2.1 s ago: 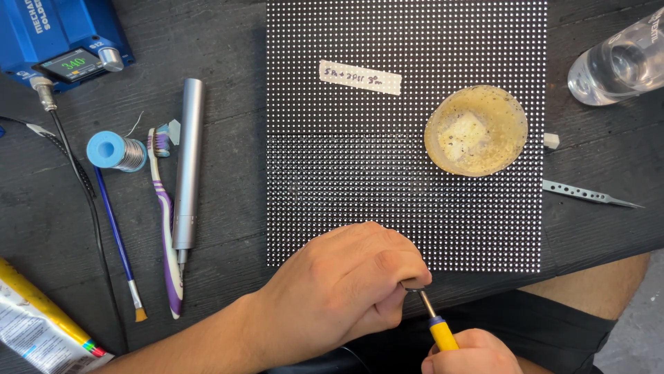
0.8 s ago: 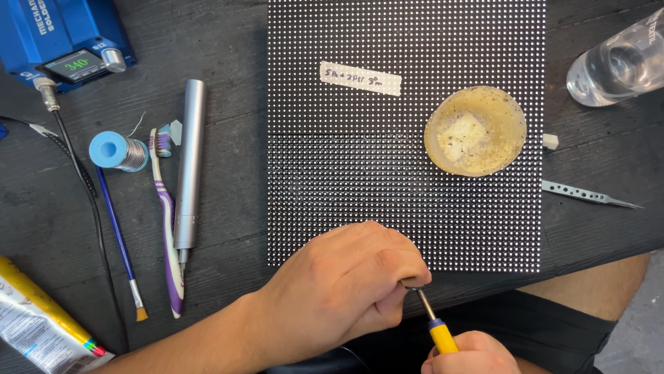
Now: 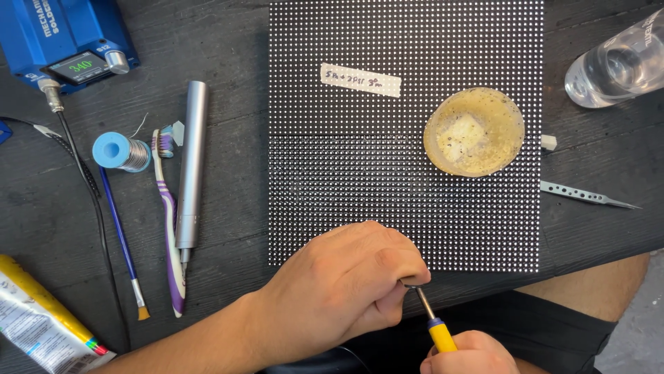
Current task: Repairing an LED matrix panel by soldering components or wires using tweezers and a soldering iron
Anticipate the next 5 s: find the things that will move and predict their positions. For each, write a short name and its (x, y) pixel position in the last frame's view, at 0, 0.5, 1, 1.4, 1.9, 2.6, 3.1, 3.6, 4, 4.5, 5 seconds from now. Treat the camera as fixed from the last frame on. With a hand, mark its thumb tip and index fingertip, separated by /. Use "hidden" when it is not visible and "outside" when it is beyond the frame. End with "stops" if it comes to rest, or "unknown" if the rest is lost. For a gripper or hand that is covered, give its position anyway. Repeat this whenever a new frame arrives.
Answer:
yellow and blue soldering iron: (442, 337) (456, 353) outside outside outside (380, 356) (379, 343) stops
black curved tweezers: (407, 286) (403, 284) outside outside outside (530, 326) (496, 296) (487, 301) (483, 306) (479, 311) (478, 312)
left hand: (412, 276)/(419, 280) (410, 279)/(422, 281) outside outside outside outside/(385, 373) (374, 360)/(386, 357) (374, 353)/(389, 351) (375, 354)/(394, 353) (379, 347)/(395, 353) (376, 352)/(395, 353)
right hand: (421, 361)/(420, 361) outside outside/(473, 373) outside outside (478, 310)/(457, 290) (454, 294)/(442, 285) (447, 297)/(438, 284) (444, 302)/(439, 288) (442, 303)/(436, 293) (442, 303)/(436, 294)

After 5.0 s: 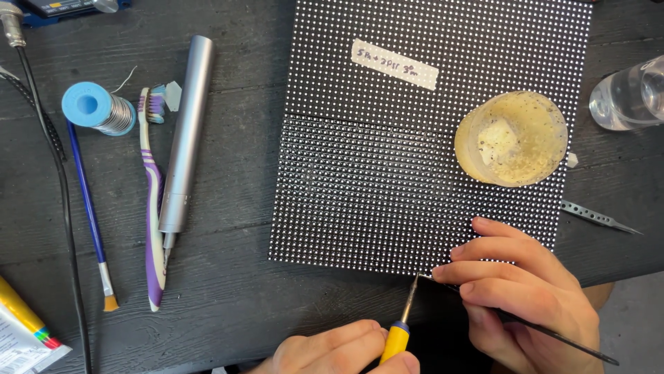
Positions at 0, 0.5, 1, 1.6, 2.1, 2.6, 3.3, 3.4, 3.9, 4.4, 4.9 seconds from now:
black curved tweezers: (519, 320) (528, 318) (533, 326) (542, 325) (536, 324) stops
left hand: (385, 352)/(412, 356) (390, 348)/(414, 361) (392, 349)/(411, 359) (394, 349)/(412, 362) (401, 352)/(413, 356) (399, 350)/(413, 358) (396, 350)/(415, 362) (397, 349)/(415, 361) (402, 350)/(414, 356) (400, 349)/(414, 358) (405, 352)/(414, 356)
right hand: (476, 307)/(468, 296) (479, 306)/(476, 295) (511, 311)/(494, 294) (510, 310)/(477, 303) (500, 310)/(468, 300) stops

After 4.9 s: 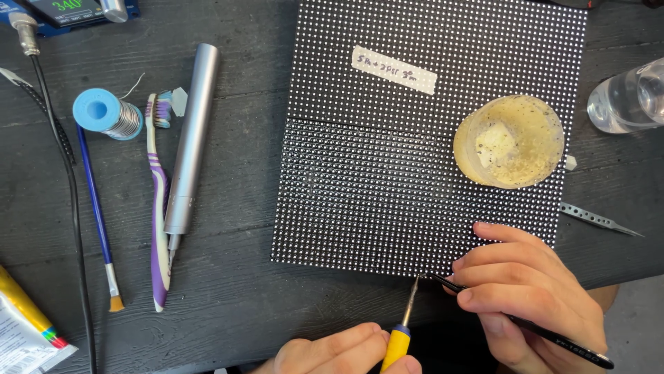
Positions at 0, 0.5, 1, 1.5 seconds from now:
yellow and blue soldering iron: (396, 347) (397, 346) (384, 343) outside
black curved tweezers: (527, 325) (528, 325) (550, 334) outside
left hand: (403, 354)/(412, 358) (407, 355)/(411, 355) (385, 370)/(391, 366) outside
right hand: (491, 308)/(464, 304) (494, 306)/(466, 303) (519, 329)/(500, 312) outside

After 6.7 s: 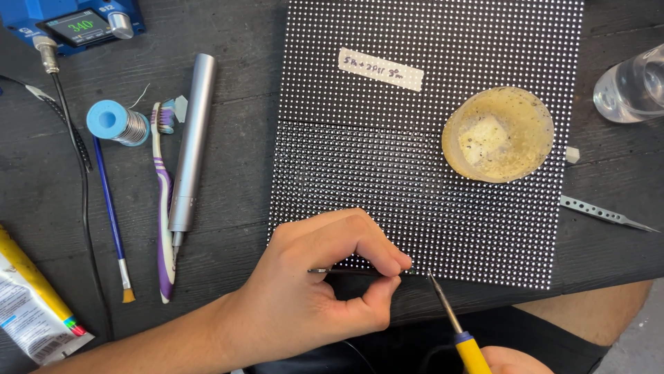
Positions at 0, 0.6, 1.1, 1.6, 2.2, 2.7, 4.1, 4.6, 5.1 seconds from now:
yellow and blue soldering iron: (472, 354) (483, 354) (495, 341) (513, 322) (523, 314) (519, 312) stops
right hand: (360, 357)/(363, 358) (454, 369)/(457, 373) unknown

